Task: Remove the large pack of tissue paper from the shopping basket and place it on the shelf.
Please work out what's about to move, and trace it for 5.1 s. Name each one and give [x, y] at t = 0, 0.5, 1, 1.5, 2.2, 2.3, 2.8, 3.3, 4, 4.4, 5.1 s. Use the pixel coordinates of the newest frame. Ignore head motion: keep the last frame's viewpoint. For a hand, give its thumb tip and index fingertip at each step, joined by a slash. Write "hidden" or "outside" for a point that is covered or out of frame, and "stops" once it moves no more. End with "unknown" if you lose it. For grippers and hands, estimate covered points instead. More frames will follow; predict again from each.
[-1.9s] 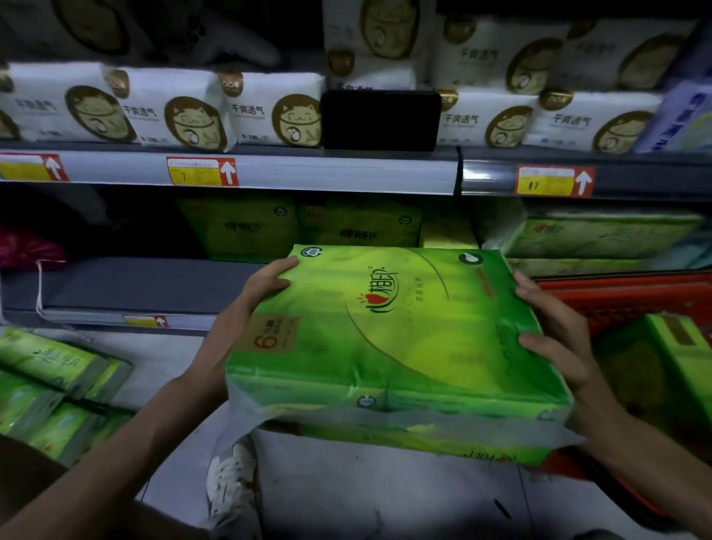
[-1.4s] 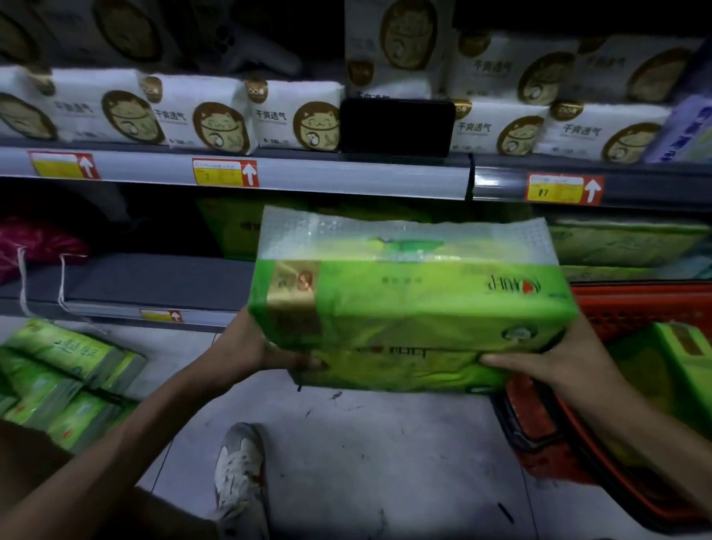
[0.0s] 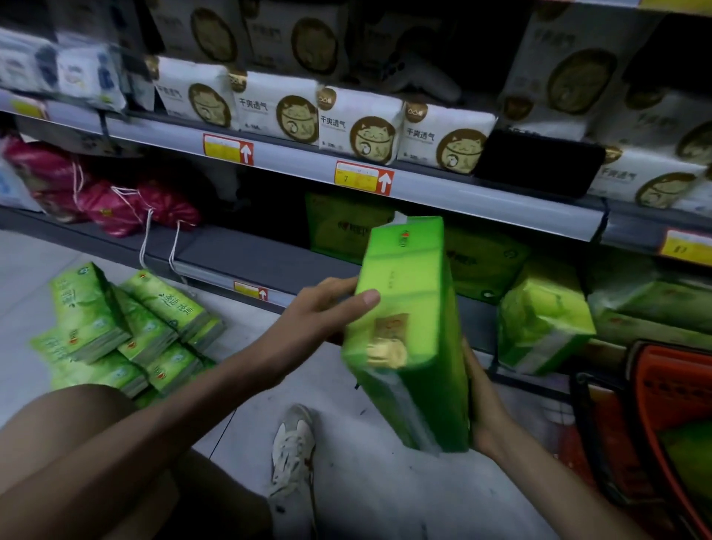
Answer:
large green tissue pack: [409, 334] [367, 314] [351, 290] [357, 261] [356, 265] [356, 266] [352, 262] [341, 258] [319, 258] stops
large green tissue pack: [690, 468] [690, 468] [690, 468] [690, 468] [690, 468] [690, 468] [690, 468] [690, 468] [690, 468] [690, 468] outside
left hand: [381, 296]/[393, 288] [299, 300]/[307, 297] [282, 280]/[285, 264] [298, 253]/[304, 234] [313, 250]/[308, 243] [317, 253]/[310, 242] [327, 279]/[318, 242] [352, 272]/[351, 223] [571, 349]/[597, 279] outside outside
right hand: [452, 339]/[419, 348] [419, 315]/[409, 311] [370, 297]/[394, 268] [373, 265]/[392, 251] [369, 259]/[386, 264] [369, 258]/[383, 265] [368, 258]/[376, 273] [366, 273]/[390, 243] [601, 349]/[628, 293] outside outside

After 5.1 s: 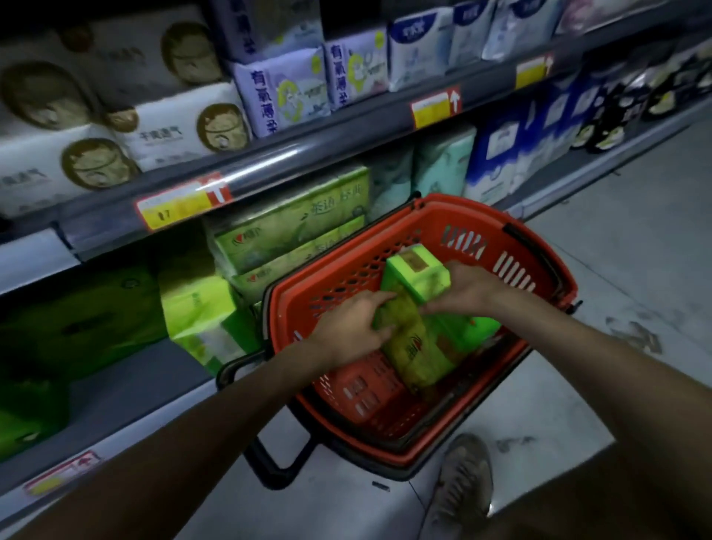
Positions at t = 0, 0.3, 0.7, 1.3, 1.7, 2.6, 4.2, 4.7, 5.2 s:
large green tissue pack: [432, 317] [427, 315] [423, 315] [429, 293] [403, 274] [196, 276] hidden hidden outside
left hand: [396, 324]/[395, 288] [400, 319]/[404, 280] [393, 318]/[403, 266] [375, 295]/[408, 203] [366, 310]/[367, 221] [152, 340]/[97, 247] unknown
right hand: [418, 312]/[442, 274] [416, 334]/[466, 267] [419, 339]/[454, 293] [409, 294]/[435, 230] [410, 302]/[400, 222] [287, 230]/[404, 118] unknown

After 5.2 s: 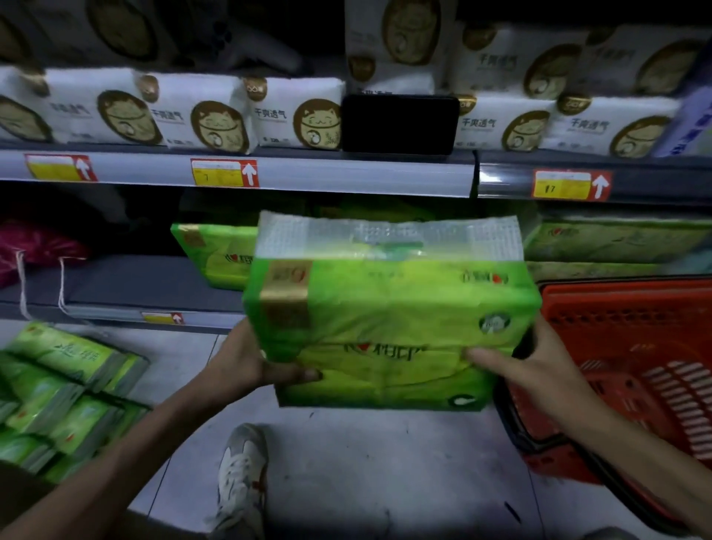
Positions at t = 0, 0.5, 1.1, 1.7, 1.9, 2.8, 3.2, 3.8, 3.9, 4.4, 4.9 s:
large green tissue pack: [389, 317] [375, 308] [343, 314] [356, 293] [369, 277] [370, 277] [372, 277] [372, 268] stops
left hand: [317, 384]/[311, 323] [292, 312]/[304, 302] [276, 315]/[281, 288] [289, 332]/[294, 308] [305, 311]/[309, 294] [321, 312]/[320, 293] [326, 322]/[328, 318] [332, 309]/[333, 304] [334, 306]/[335, 304] [340, 304]/[333, 292] [369, 306]/[356, 260]
right hand: [470, 360]/[479, 301] [465, 297]/[429, 298] [395, 331]/[395, 313] [387, 325]/[409, 308] [398, 305]/[422, 293] [400, 321]/[414, 310] [394, 327]/[402, 320] [394, 312]/[399, 295] [393, 310]/[399, 292] [399, 307]/[400, 293] [399, 306]/[402, 255]

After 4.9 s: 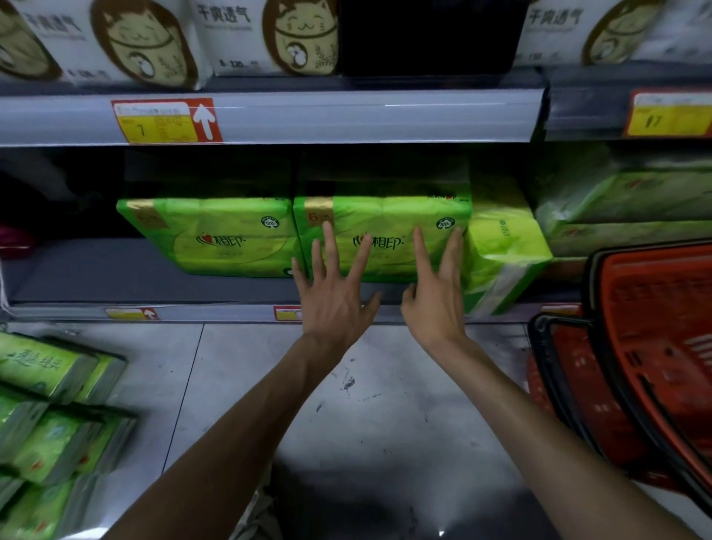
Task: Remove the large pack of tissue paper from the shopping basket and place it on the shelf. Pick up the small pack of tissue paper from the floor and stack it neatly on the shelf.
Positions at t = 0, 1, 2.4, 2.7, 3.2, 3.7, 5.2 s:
large green tissue pack: [211, 235] [227, 236] [263, 235] stops
large green tissue pack: [382, 237] [383, 238] [339, 247] [339, 247] [339, 247] hidden hidden
left hand: [381, 291]/[363, 234] [288, 280]/[261, 225] [30, 287]/[23, 160] outside outside outside outside
right hand: [418, 289]/[421, 225] [357, 291]/[359, 225] [110, 249]/[101, 128] outside outside outside outside

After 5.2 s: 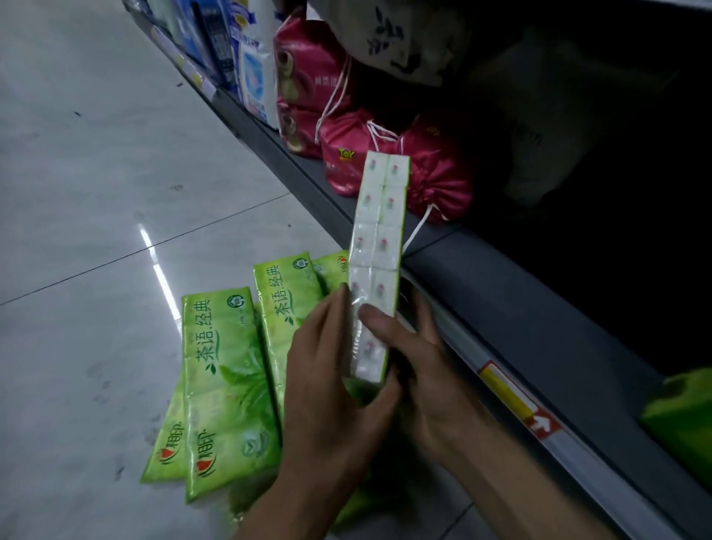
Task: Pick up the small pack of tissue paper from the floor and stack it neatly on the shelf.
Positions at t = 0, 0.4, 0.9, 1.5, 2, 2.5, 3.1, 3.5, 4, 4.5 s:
small green tissue pack: [376, 267] [409, 287] [478, 289] [497, 328] [459, 303] [486, 274] [519, 258] [517, 259] [512, 267] [512, 267]
small green tissue pack: [289, 317] [289, 317] [289, 317] [289, 317] [289, 317] [289, 317] [289, 317] [289, 317] [289, 317] [309, 338]
left hand: [393, 366]/[346, 287] [427, 354]/[424, 311] [456, 343]/[448, 303] [432, 276]/[407, 180] [383, 312]/[367, 290] [448, 314]/[434, 300] [491, 283]/[481, 293] [472, 301]/[478, 288] [455, 307]/[440, 284] [303, 323]/[281, 293]
right hand: [361, 321]/[370, 277] [445, 321]/[394, 308] [520, 334]/[449, 305] [608, 411]/[500, 366] [608, 314]/[536, 321] [518, 297]/[534, 272] [487, 288]/[535, 280] [489, 294]/[513, 289] [487, 323]/[526, 291] [335, 364]/[352, 341]

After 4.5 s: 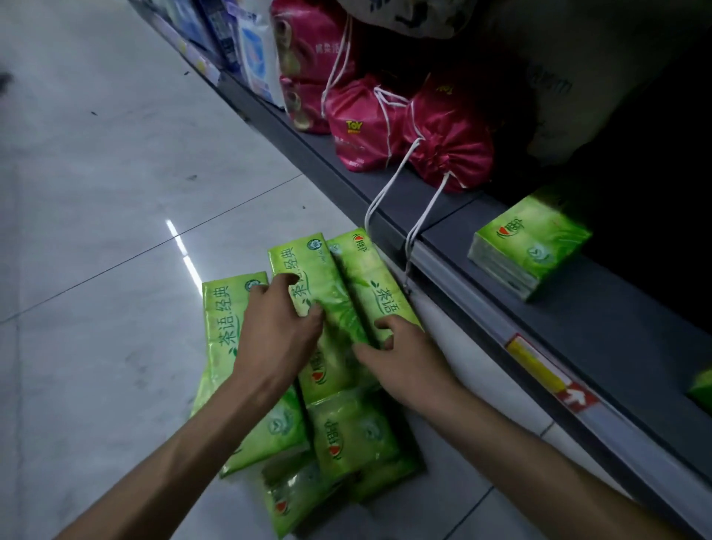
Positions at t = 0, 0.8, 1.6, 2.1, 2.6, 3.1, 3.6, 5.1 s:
small green tissue pack: [323, 317] [335, 303] [392, 261] [451, 261] [526, 283] [535, 330] [511, 294] [651, 274]
left hand: [320, 304]/[297, 274] [298, 291]/[294, 285] [388, 277]/[369, 250] [417, 294]/[430, 268] [443, 264]/[419, 223] [412, 231]/[416, 237] [366, 272]/[373, 268] [615, 307]/[600, 317]
right hand: [355, 343]/[372, 319] [365, 366]/[366, 346] [390, 354]/[395, 289] [509, 305]/[441, 295] [599, 349]/[505, 330] [643, 354]/[539, 348] [611, 372]/[605, 326] [623, 297]/[668, 278]

